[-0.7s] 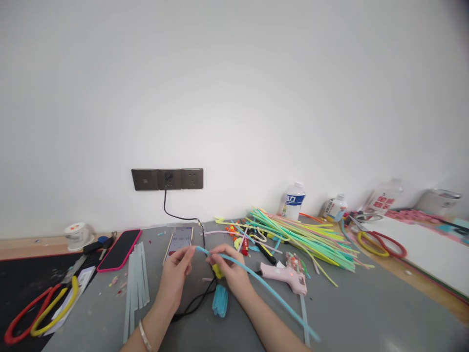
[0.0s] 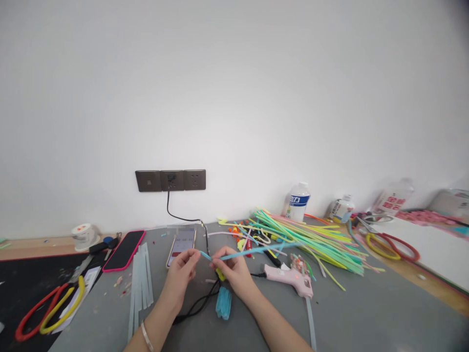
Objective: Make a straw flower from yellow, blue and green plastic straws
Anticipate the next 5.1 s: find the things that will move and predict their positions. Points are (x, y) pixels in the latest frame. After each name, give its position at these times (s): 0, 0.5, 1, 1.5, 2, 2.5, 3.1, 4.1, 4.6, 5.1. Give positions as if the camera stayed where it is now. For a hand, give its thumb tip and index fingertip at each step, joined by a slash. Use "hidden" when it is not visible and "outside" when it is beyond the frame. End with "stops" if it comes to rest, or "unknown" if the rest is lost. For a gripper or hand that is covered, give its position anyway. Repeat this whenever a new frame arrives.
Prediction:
light blue fuzzy straw (pipe cleaner): (240, 253) (242, 245) (245, 241) (261, 263) (249, 241) (250, 263) (246, 238) (236, 243) (236, 272) (235, 245)
left hand: (201, 252)/(199, 260) (204, 252)/(206, 263) (212, 261)/(210, 275) (198, 248)/(203, 257) (212, 261)/(206, 271) (192, 245)/(197, 252) (219, 271)/(215, 279) (213, 262)/(213, 273) (190, 246)/(190, 254) (192, 243)/(195, 252)
right hand: (213, 260)/(215, 263) (221, 250)/(219, 253) (221, 250)/(221, 253) (220, 250)/(218, 254) (221, 251)/(220, 254) (216, 254)/(214, 258) (225, 247)/(223, 248) (225, 245)/(222, 250) (208, 266)/(211, 268) (227, 244)/(222, 246)

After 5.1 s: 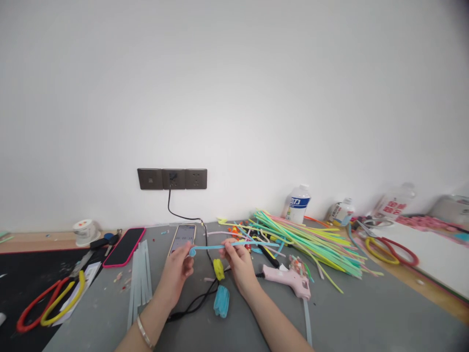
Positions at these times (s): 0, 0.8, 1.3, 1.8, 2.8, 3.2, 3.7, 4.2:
light blue fuzzy straw (pipe cleaner): (234, 244) (236, 246) (250, 262) (246, 260) (235, 241) (232, 238) (247, 253) (245, 253)
left hand: (193, 241)/(195, 250) (211, 256)/(206, 272) (207, 254)/(202, 265) (201, 248)/(199, 261) (217, 264)/(214, 273) (217, 264)/(213, 275) (208, 253)/(207, 262) (211, 256)/(207, 266)
right hand: (227, 243)/(222, 245) (238, 239)/(234, 247) (211, 257)/(215, 260) (214, 254)/(211, 256) (226, 245)/(222, 254) (218, 253)/(217, 257) (212, 257)/(214, 262) (212, 258)/(214, 260)

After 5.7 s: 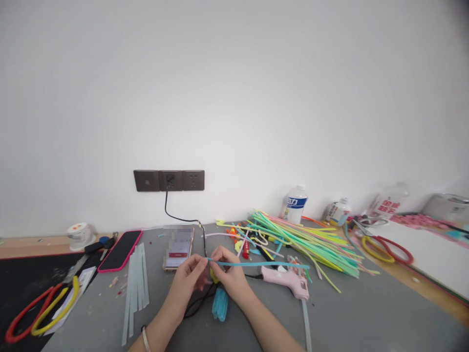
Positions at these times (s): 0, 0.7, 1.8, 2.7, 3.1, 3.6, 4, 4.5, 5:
light blue fuzzy straw (pipe cleaner): (251, 264) (250, 298) (242, 281) (234, 244) (232, 249) (220, 285) (232, 248) (232, 245) (229, 277)
left hand: (209, 258)/(205, 269) (201, 253)/(196, 268) (200, 253)/(196, 267) (218, 269)/(212, 282) (205, 256)/(201, 268) (191, 250)/(189, 258) (199, 249)/(204, 262) (216, 268)/(209, 282) (196, 250)/(194, 264)
right hand: (210, 260)/(216, 268) (204, 270)/(209, 277) (204, 269)/(211, 275) (229, 245)/(222, 261) (226, 248)/(219, 262) (196, 285)/(194, 274) (230, 243)/(223, 249) (227, 246)/(220, 259) (208, 264)/(208, 271)

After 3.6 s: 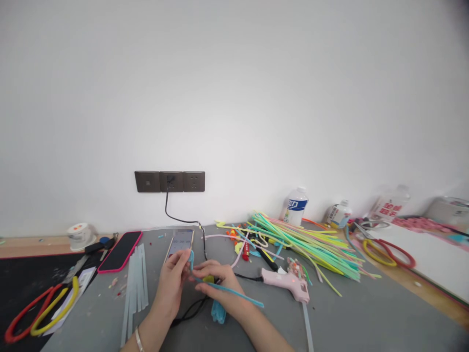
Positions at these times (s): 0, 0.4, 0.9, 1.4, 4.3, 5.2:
light blue fuzzy straw (pipe cleaner): (220, 287) (231, 250) (231, 247) (228, 279) (229, 253) (228, 250)
left hand: (190, 252)/(188, 260) (199, 251)/(204, 264) (216, 270)/(209, 284) (196, 252)/(194, 265) (136, 239)/(121, 242) (212, 254)/(211, 263)
right hand: (195, 287)/(193, 276) (230, 245)/(223, 251) (227, 248)/(220, 261) (207, 266)/(208, 273) (220, 249)/(222, 254) (224, 246)/(222, 251)

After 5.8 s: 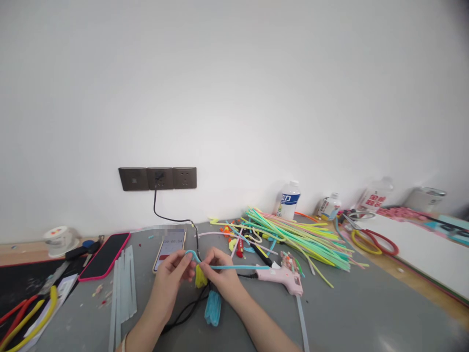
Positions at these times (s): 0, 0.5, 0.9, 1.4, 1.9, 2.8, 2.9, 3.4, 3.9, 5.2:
light blue fuzzy straw (pipe cleaner): (224, 267) (229, 270) (229, 260) (232, 277) (235, 274) (229, 259) (230, 260) (206, 303) (211, 305) (182, 252)
left hand: (194, 254)/(192, 260) (198, 257)/(198, 260) (197, 258)/(196, 262) (198, 259)/(198, 264) (199, 261)/(198, 271) (202, 262)/(198, 271) (199, 260)/(196, 266) (190, 254)/(188, 263) (199, 261)/(197, 272) (190, 254)/(192, 250)
right hand: (199, 261)/(208, 268) (202, 260)/(208, 269) (203, 260)/(211, 268) (199, 265)/(202, 273) (199, 264)/(204, 272) (203, 262)/(209, 275) (208, 259)/(213, 274) (192, 287)/(205, 293) (204, 259)/(205, 267) (208, 253)/(210, 258)

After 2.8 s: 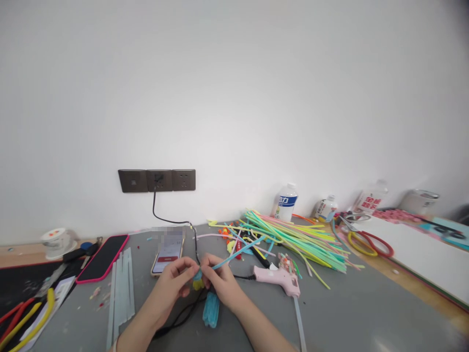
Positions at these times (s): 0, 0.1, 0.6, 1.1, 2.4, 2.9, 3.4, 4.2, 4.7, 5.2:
light blue fuzzy straw (pipe cleaner): (227, 260) (228, 261) (205, 304) (209, 307) (181, 254) (184, 251) (195, 251) (208, 261) (200, 265) (193, 260)
left hand: (200, 264)/(196, 273) (198, 261)/(195, 268) (189, 256)/(186, 264) (198, 263)/(195, 274) (189, 255)/(190, 252) (188, 256)/(191, 249) (193, 258)/(199, 260) (207, 279)/(201, 291) (189, 255)/(192, 260) (193, 260)/(192, 272)
right hand: (202, 264)/(208, 277) (206, 260)/(211, 276) (190, 289)/(203, 295) (202, 261)/(204, 268) (207, 255)/(209, 260) (199, 264)/(202, 270) (196, 270)/(201, 274) (200, 264)/(201, 265) (198, 268)/(192, 265) (206, 257)/(201, 260)

